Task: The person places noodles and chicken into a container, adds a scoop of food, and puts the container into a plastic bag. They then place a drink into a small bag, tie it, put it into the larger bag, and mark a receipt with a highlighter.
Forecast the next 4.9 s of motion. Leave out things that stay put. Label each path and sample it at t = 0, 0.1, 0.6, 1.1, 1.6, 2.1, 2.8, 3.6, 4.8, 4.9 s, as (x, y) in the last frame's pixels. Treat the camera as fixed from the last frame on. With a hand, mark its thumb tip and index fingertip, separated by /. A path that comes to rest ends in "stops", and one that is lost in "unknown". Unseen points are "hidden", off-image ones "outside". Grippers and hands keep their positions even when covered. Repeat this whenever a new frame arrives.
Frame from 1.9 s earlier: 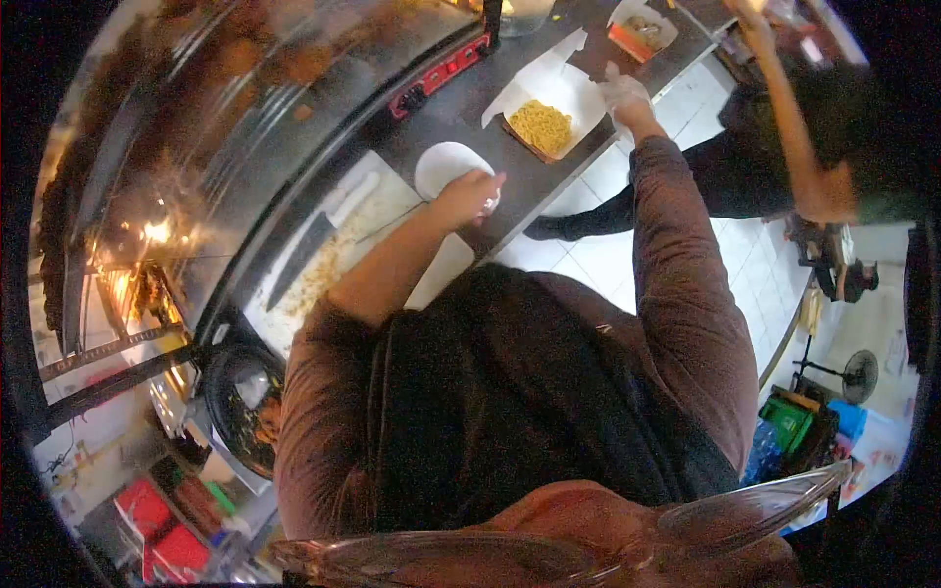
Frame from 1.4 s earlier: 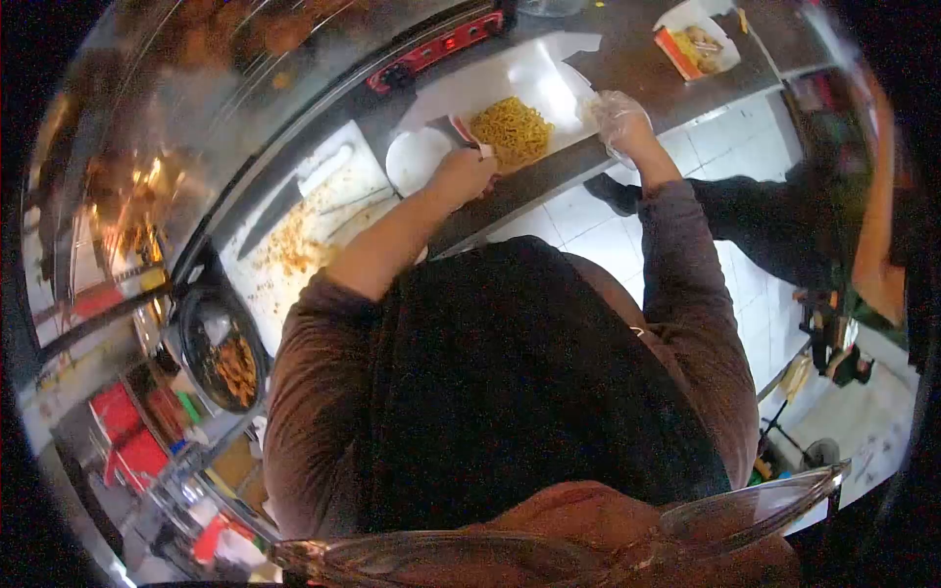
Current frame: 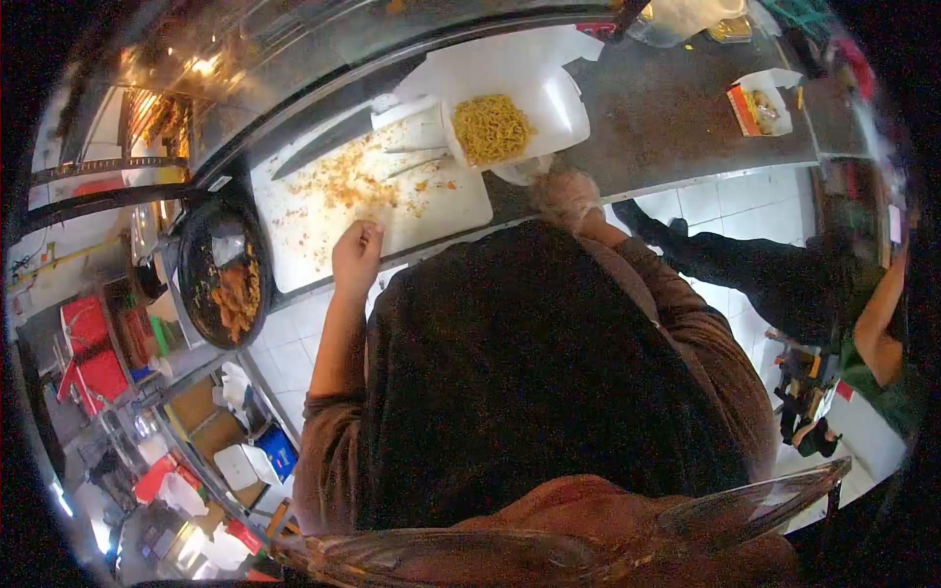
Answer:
fried chicken piece: hidden hidden hidden hidden hidden hidden (223, 133) (581, 77) (533, 115) (533, 115)
left hand: (381, 229)/(378, 235) (360, 243)/(355, 245) (209, 329)/(206, 325) (208, 346)/(207, 344) (204, 333)/(202, 330) (208, 334)/(205, 331) (228, 317)/(227, 311) (319, 252)/(315, 251) (361, 237)/(355, 234) (357, 236)/(351, 233)
right hand: (544, 202)/(545, 188) (549, 200)/(546, 183) (93, 194)/(79, 184) (60, 137)/(68, 116) unknown

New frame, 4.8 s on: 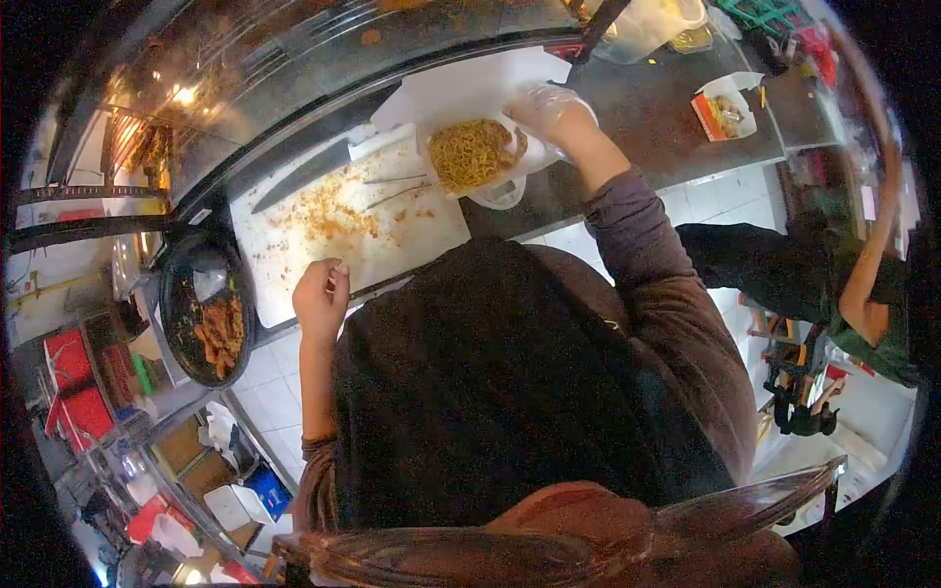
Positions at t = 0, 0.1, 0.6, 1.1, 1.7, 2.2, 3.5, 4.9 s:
fried chicken piece: hidden hidden hidden hidden hidden hidden (318, 122) (522, 144)
left hand: (343, 268)/(338, 264) (340, 267)/(334, 264) (332, 262)/(325, 259) (265, 307)/(261, 309) (193, 385)/(192, 385) (200, 372)/(198, 368) (225, 335)/(222, 331) (322, 263)/(321, 262)
right hand: (517, 106)/(521, 104) (524, 100)/(527, 96) (615, 83)/(617, 67) (264, 123)/(238, 112) unknown

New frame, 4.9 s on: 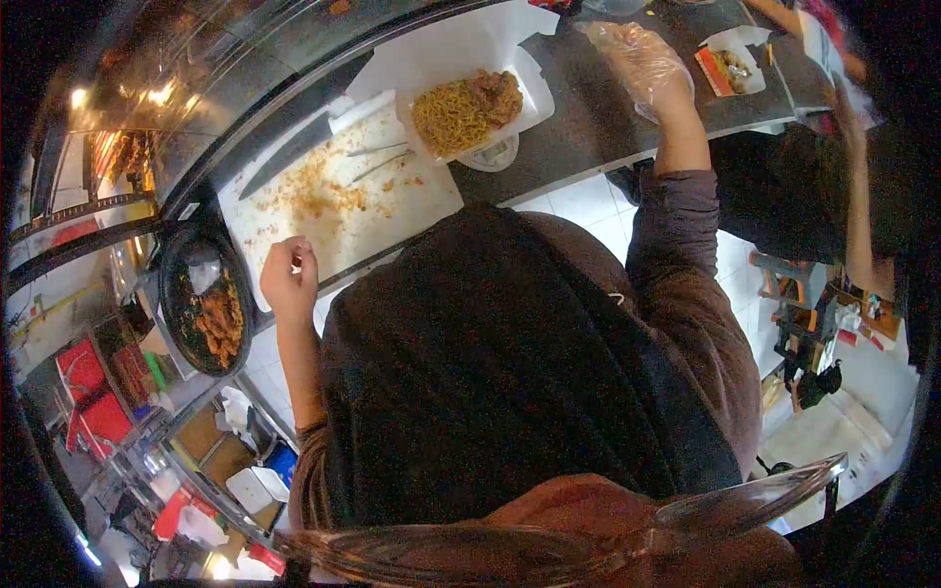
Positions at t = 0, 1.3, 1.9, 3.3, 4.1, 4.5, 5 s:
white takeaway box of noodles: (469, 106) (467, 104) (466, 110) (468, 93) (460, 92) stops
left hand: (305, 246)/(304, 245) (419, 138)/(410, 157) (426, 182)/(424, 171) (404, 122)/(410, 117) (404, 164)/(401, 147) (409, 159)/(409, 153) (393, 119)/(394, 121)
right hand: (610, 44)/(611, 29) (542, 94)/(546, 99) (544, 121)/(545, 99) (549, 109)/(542, 93) (536, 103)/(538, 102) (534, 112)/(539, 102) (537, 102)/(536, 100)

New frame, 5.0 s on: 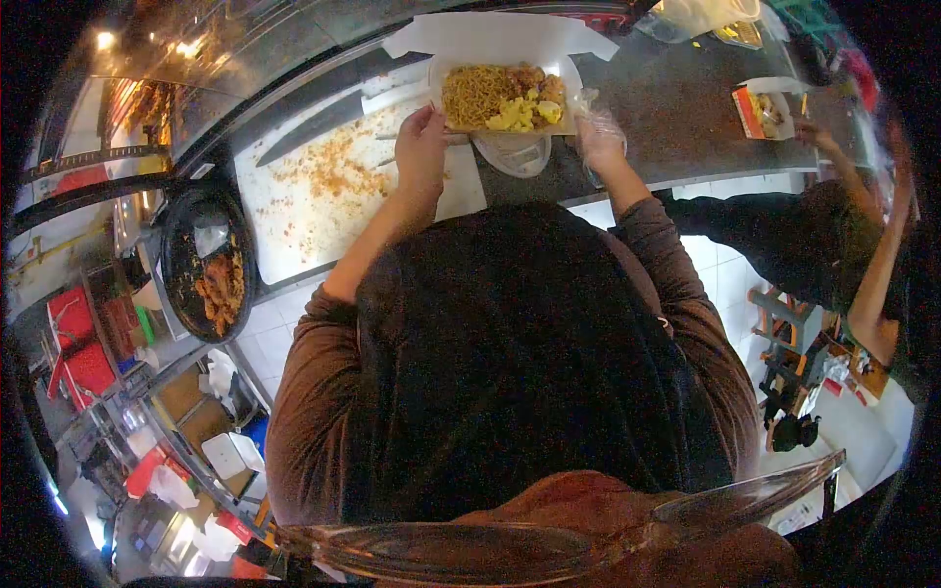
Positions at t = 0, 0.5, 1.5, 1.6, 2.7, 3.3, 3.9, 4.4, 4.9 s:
white takeaway box of noodles: (503, 91) (504, 90) (710, 94) stops
sliding glass door of food warmer: hidden hidden hidden hidden outside (102, 56) (114, 76) (131, 100) hidden
left hand: (433, 111)/(431, 112) (441, 107)/(442, 104) (521, 106)/(520, 95) (498, 108)/(503, 98) (147, 278)/(123, 266) (133, 482)/(130, 480) (123, 467)/(121, 480) (408, 325)/(415, 312) (605, 310)/(599, 292)
right hand: (577, 117)/(574, 114) (571, 116)/(575, 119) (743, 142)/(746, 140) (747, 138)/(768, 131) unknown

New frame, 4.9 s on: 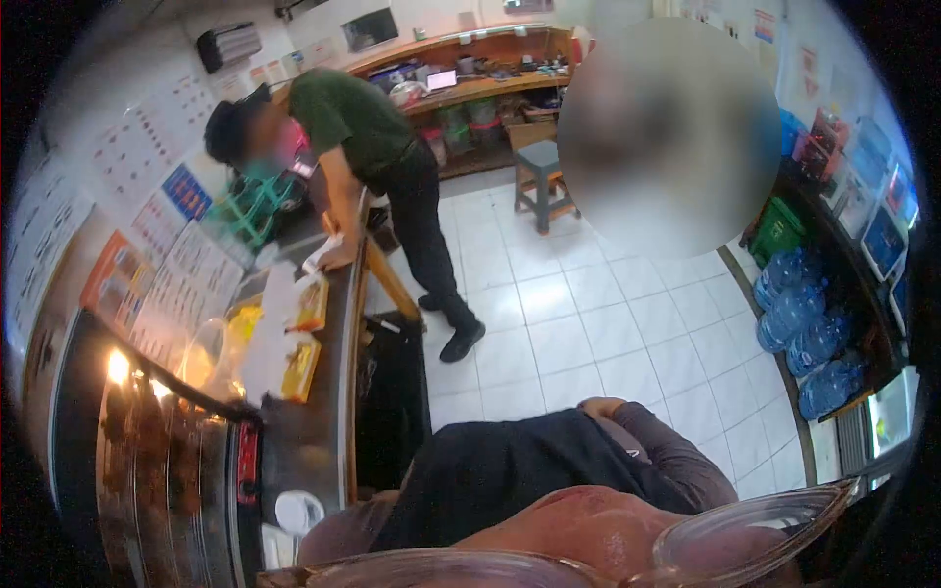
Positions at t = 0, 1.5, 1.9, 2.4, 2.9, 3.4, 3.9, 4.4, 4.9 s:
clear plastic carrier bag: hidden hidden hidden hidden (368, 113) (371, 110) (379, 72) (362, 86) (347, 139)
left hand: (416, 484)/(412, 483) (450, 164)/(445, 168) (424, 146)/(419, 150) (387, 119)/(383, 121) (386, 108)/(380, 105) (384, 112)/(377, 112) (384, 104)/(378, 106) (358, 93)/(358, 95) (340, 140)/(347, 141)
right hand: (575, 414)/(579, 411) (544, 151)/(548, 153) (553, 149)/(555, 150) (397, 102)/(397, 103) (384, 109)/(383, 109) (383, 107)/(383, 110) (380, 66)/(376, 70) (363, 71)/(358, 74) (367, 128)/(368, 132)

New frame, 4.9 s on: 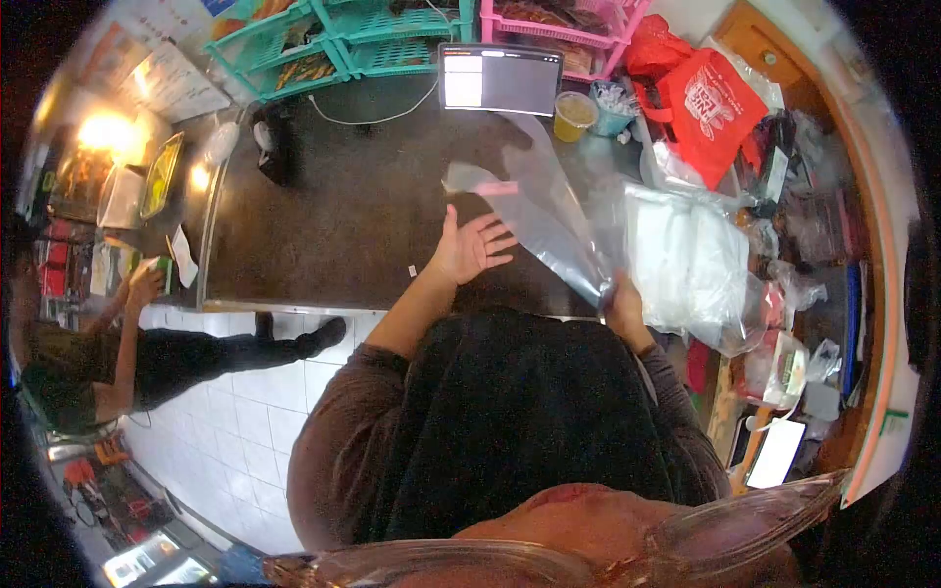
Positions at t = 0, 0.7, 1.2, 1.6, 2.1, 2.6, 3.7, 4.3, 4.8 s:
clear plastic carrier bag: (547, 206) (548, 228) (560, 233) (563, 233) (546, 230) (534, 218) (471, 238) (474, 228) (524, 217)
left hand: (447, 201)/(503, 214) (534, 247)/(523, 223) (526, 241)/(523, 233) (543, 242)/(546, 239) (463, 215)/(455, 222) (444, 238)/(455, 225) (404, 228)/(394, 209) (471, 249)/(476, 214) (587, 227)/(590, 195)
right hand: (618, 273)/(605, 275) (575, 279)/(590, 254) (555, 278)/(560, 251) (538, 241)/(537, 238) (633, 217)/(630, 221) (607, 200)/(603, 197) (512, 252)/(513, 236) (629, 161)/(633, 152) (705, 165)/(706, 163)

